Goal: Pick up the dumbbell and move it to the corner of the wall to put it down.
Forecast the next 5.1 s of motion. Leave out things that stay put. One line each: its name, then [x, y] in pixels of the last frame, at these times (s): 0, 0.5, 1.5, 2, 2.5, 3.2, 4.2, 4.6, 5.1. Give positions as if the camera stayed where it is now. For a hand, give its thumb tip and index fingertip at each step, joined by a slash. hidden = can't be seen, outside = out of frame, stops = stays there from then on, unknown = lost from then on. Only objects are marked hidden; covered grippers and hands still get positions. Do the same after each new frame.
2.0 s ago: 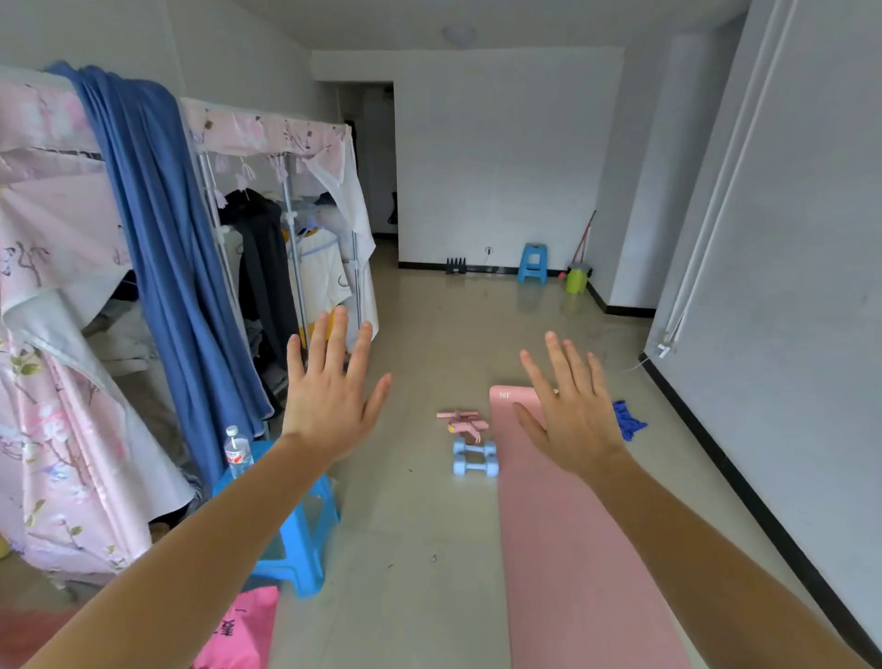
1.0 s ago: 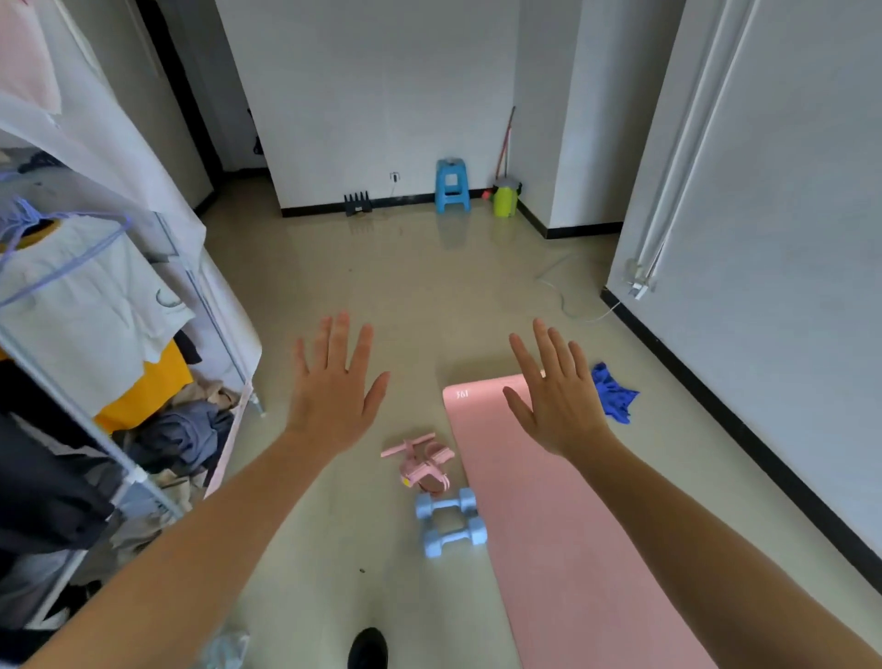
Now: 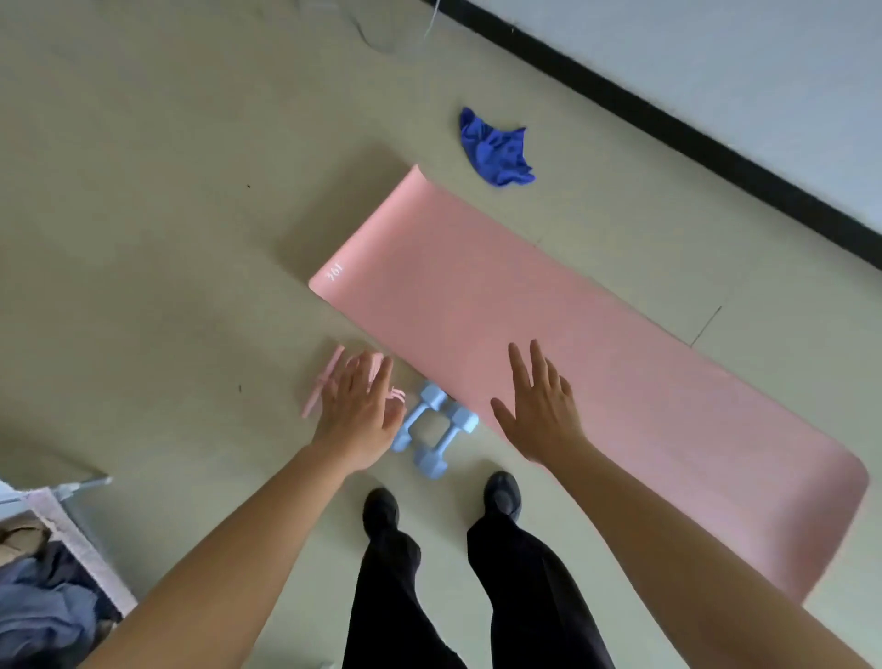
light blue dumbbell: [416, 415] [416, 415] [387, 438] [442, 447] hidden hidden hidden hidden outside
light blue dumbbell: [446, 440] [446, 440] [478, 465] outside hidden hidden hidden hidden hidden
left hand: [399, 397]/[383, 353] [421, 418]/[411, 401] [404, 429]/[392, 437] [580, 405]/[527, 413] unknown
right hand: [494, 395]/[518, 342] [451, 438]/[472, 435] [465, 442]/[470, 456] outside unknown

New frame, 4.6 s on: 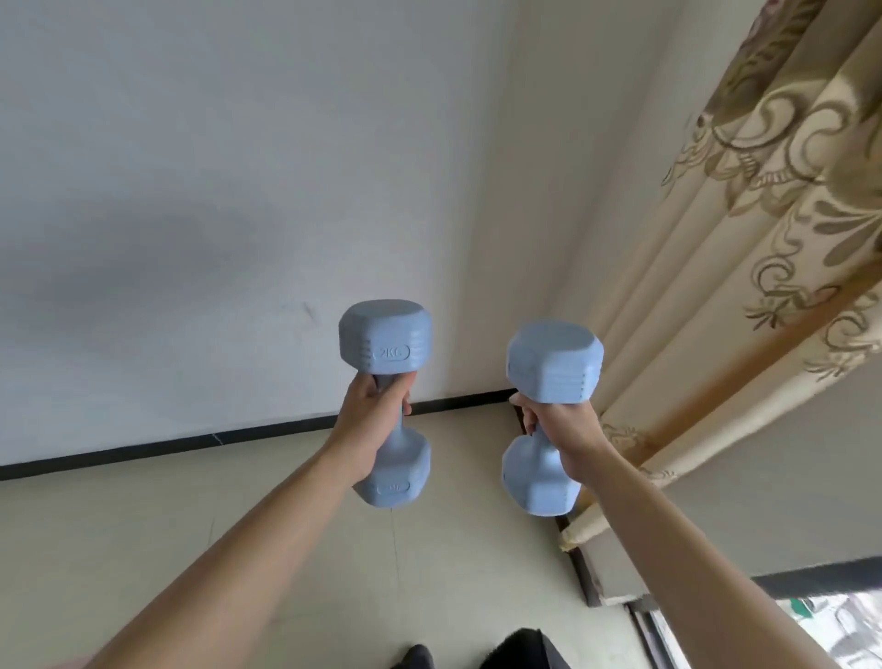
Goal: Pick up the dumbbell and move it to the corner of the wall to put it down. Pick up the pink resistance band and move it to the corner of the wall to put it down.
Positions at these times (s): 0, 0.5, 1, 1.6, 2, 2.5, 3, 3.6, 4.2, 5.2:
light blue dumbbell: [390, 401] [443, 367] [421, 442] stops
light blue dumbbell: [547, 418] [531, 357] [476, 436] [450, 435] [447, 429] [451, 436] stops
left hand: [418, 369]/[404, 392] [463, 331]/[456, 345] [429, 418]/[427, 423] [427, 441]/[425, 437] [422, 423]/[424, 423] [411, 336]/[395, 319] [310, 140]/[263, 97] outside unknown
right hand: [516, 402]/[529, 411] [511, 337]/[521, 340] [457, 421]/[464, 420] [446, 431]/[444, 431] [446, 425]/[441, 421] [445, 324]/[453, 305] [393, 134]/[404, 88] [131, 345]/[54, 240] unknown

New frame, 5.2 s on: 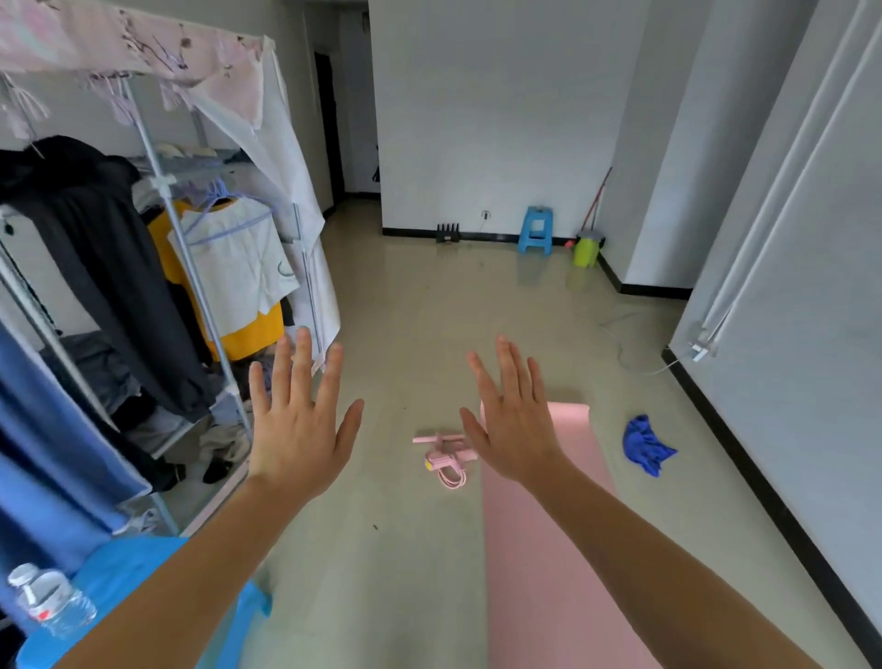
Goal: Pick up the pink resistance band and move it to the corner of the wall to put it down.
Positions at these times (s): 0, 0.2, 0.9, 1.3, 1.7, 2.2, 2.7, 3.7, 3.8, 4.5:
pink pedal resistance band: [446, 459] [446, 459] [446, 459] [446, 459] [446, 459] [445, 457] [470, 399] [531, 215] [519, 224] [500, 490]
left hand: [355, 400]/[328, 350] [370, 309]/[356, 272] [453, 264]/[454, 247] [463, 295]/[469, 283] [449, 393]/[462, 385] [435, 446]/[440, 448] [455, 390]/[461, 390] [527, 197]/[535, 201] [515, 199]/[527, 204] [534, 402]/[543, 398]
right hand: [467, 410]/[477, 353] [458, 327]/[469, 284] [496, 279]/[511, 259] [502, 308]/[517, 292] [472, 406]/[488, 396] [451, 478]/[463, 464] [479, 413]/[484, 410] [517, 245]/[535, 214] [494, 256]/[518, 226] [386, 622]/[447, 584]

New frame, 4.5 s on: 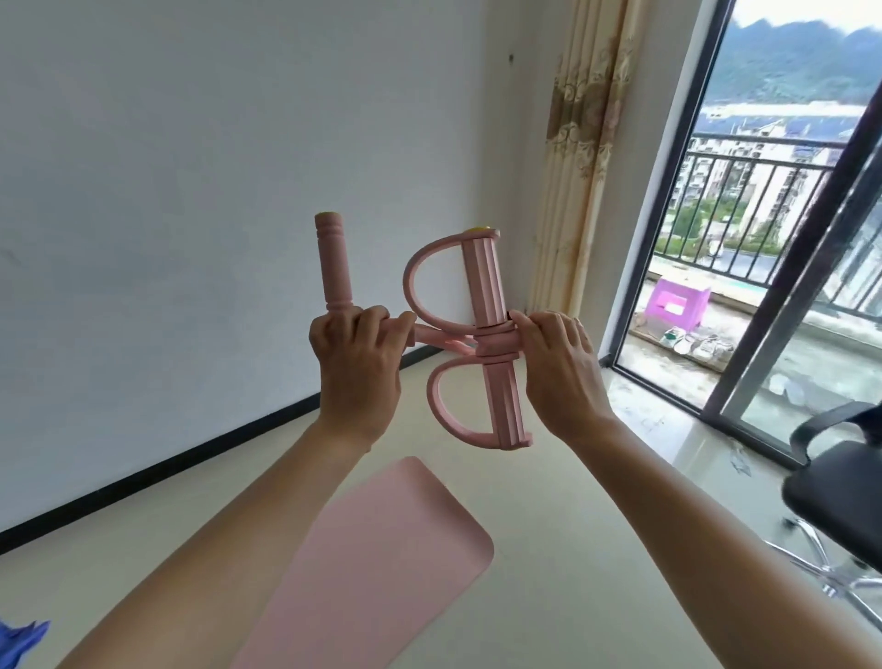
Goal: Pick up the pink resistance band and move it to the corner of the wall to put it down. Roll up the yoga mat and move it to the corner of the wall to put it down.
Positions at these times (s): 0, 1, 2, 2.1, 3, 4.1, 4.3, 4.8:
pink pedal resistance band: [459, 341] [529, 214] [456, 256] [457, 270] [453, 351] [460, 295] [460, 295] hidden
left hand: [389, 340]/[400, 319] [496, 222]/[502, 220] [444, 269]/[445, 264] [447, 281]/[448, 277] [449, 362]/[446, 358] [419, 194]/[406, 184] [413, 153]/[402, 139] [481, 154]/[481, 135]
right hand: [544, 354]/[524, 316] [552, 233]/[546, 218] [479, 263]/[468, 259] [478, 274]/[467, 272] [471, 351]/[462, 349] [436, 198]/[434, 186] [425, 158]/[422, 143] [447, 155]/[435, 135]

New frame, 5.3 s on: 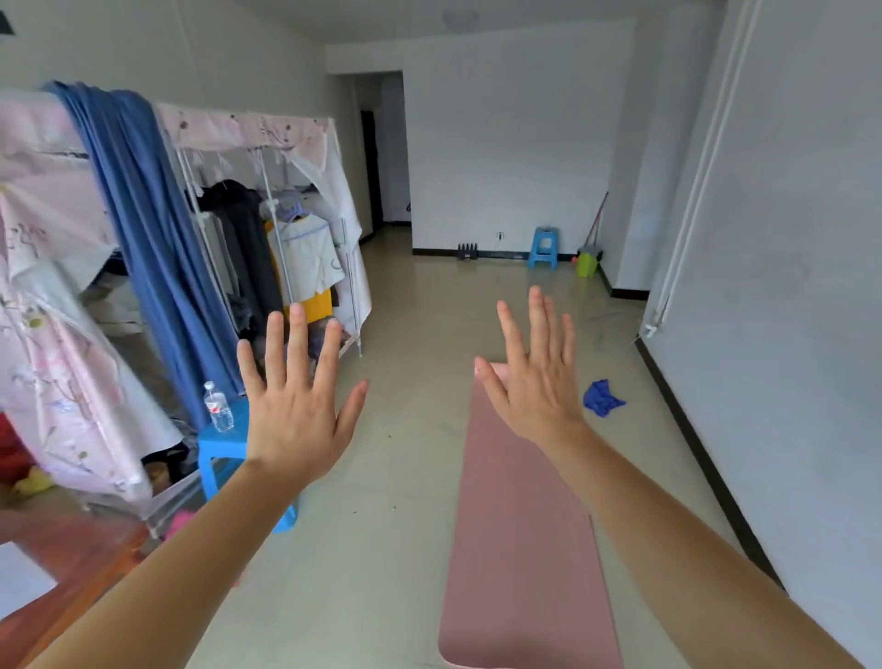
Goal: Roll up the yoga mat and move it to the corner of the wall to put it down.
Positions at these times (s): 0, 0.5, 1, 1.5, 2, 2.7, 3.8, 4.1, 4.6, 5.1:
pink yoga mat: [524, 517] [524, 517] [524, 517] [524, 517] [524, 517] [524, 517] [524, 517] [524, 517] [524, 517] [518, 388]
left hand: [359, 380]/[325, 323] [328, 317]/[313, 286] [326, 234]/[315, 212] [353, 209]/[350, 195] [411, 205]/[411, 195] [468, 200]/[471, 190] [567, 253]/[580, 250] [547, 291]/[556, 293] [524, 349]/[528, 355] [517, 371]/[521, 379]
right hand: [483, 356]/[508, 302] [404, 313]/[421, 282] [378, 245]/[390, 224] [389, 217]/[399, 201] [437, 212]/[446, 201] [482, 214]/[491, 205] [545, 264]/[549, 258] [519, 296]/[519, 293] [511, 348]/[508, 352] [507, 372]/[506, 378]

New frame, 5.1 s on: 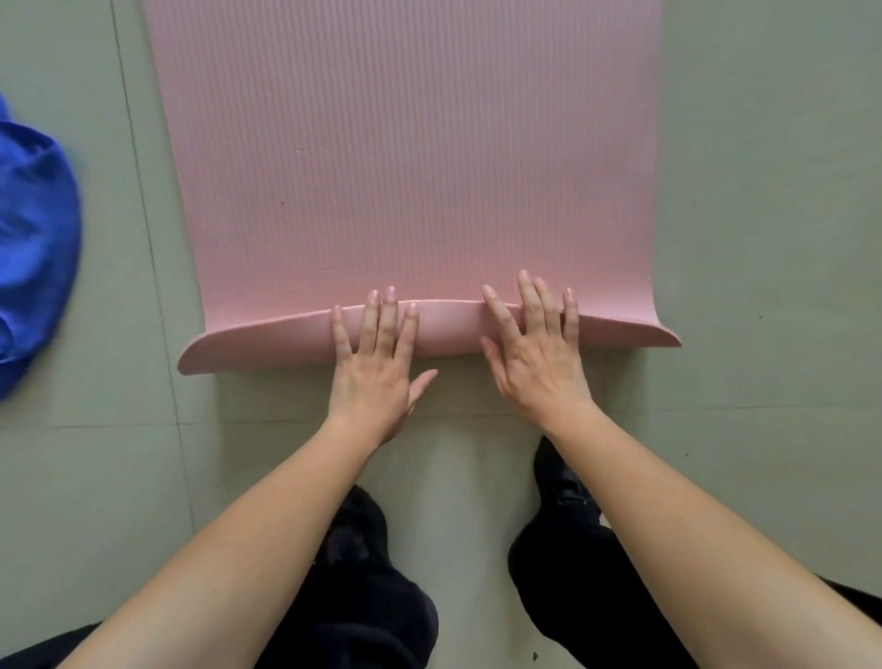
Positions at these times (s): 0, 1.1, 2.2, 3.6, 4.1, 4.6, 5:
pink yoga mat: [420, 193] [416, 126] [412, 116] [411, 132] [411, 92] [411, 107] [424, 66]
left hand: [431, 368]/[405, 302] [405, 230]/[368, 216] [384, 105]/[361, 135] [362, 141]/[333, 153] [408, 226]/[357, 95] [374, 213]/[363, 152] [409, 219]/[363, 73]
right hand: [488, 338]/[494, 286] [459, 176]/[484, 201] [468, 109]/[485, 143] [442, 253]/[470, 176] [460, 154]/[474, 88] [488, 227]/[485, 110] [483, 176]/[518, 42]

